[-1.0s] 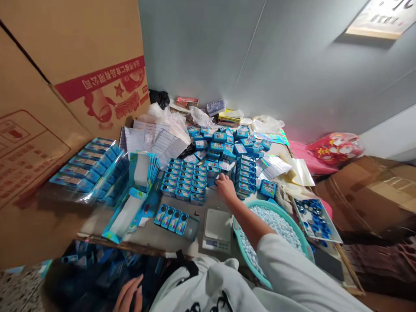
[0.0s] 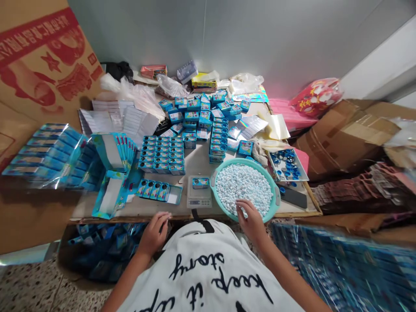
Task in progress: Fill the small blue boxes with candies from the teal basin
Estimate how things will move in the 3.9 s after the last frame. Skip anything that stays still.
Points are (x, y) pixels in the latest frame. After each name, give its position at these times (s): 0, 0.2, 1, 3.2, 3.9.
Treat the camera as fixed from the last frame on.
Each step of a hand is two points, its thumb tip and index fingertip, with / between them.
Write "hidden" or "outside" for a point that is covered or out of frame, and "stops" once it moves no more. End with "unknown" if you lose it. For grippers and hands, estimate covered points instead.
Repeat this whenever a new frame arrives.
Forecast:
small blue candy box: (200, 182) (200, 182) (219, 172) (201, 179) (215, 163)
left hand: (166, 223)/(171, 215) (172, 211)/(177, 205) (215, 176)/(216, 169) (200, 186)/(196, 177) (189, 188)/(179, 173)
right hand: (238, 208)/(234, 205) (241, 217)/(236, 212) (250, 188)/(242, 183) unknown

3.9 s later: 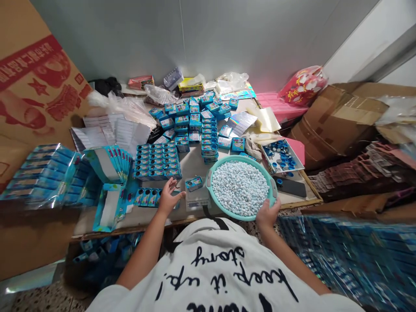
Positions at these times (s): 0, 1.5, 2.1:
left hand: (184, 192)/(173, 178) (212, 176)/(222, 172) (212, 177)/(222, 173)

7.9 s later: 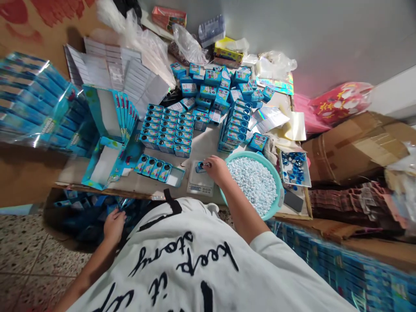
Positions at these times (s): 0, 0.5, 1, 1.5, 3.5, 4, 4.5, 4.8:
right hand: (204, 166)/(202, 165) (204, 165)/(200, 163) (211, 164)/(206, 161) (232, 174)/(230, 172) unknown

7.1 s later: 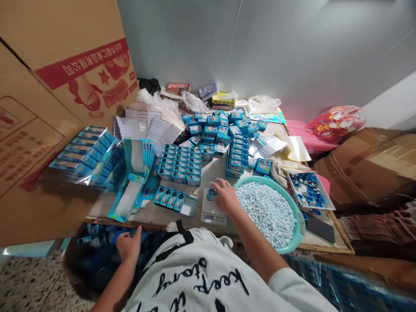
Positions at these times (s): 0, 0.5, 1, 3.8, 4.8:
small blue candy box: (213, 194) (184, 203) stops
small blue candy box: hidden hidden (207, 153) (216, 201) (216, 201)
left hand: (141, 225)/(135, 231) (177, 196)/(175, 185) (177, 198)/(176, 187) (189, 214)/(187, 194) unknown
right hand: (219, 196)/(212, 183) (185, 201)/(189, 197) (205, 164)/(200, 159) unknown

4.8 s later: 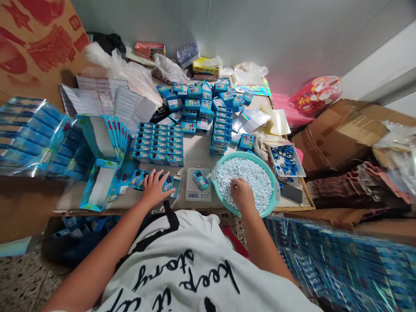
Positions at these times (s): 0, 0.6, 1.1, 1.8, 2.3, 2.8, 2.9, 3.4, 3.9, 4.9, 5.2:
small blue candy box: (200, 179) (197, 178) (225, 177) (254, 187) (240, 178) (246, 176) (244, 178) (222, 165) (231, 168) (234, 164) (206, 165)
right hand: (233, 183)/(229, 181) (197, 181)/(199, 168) (244, 174)/(238, 171) (270, 179)/(266, 178) unknown

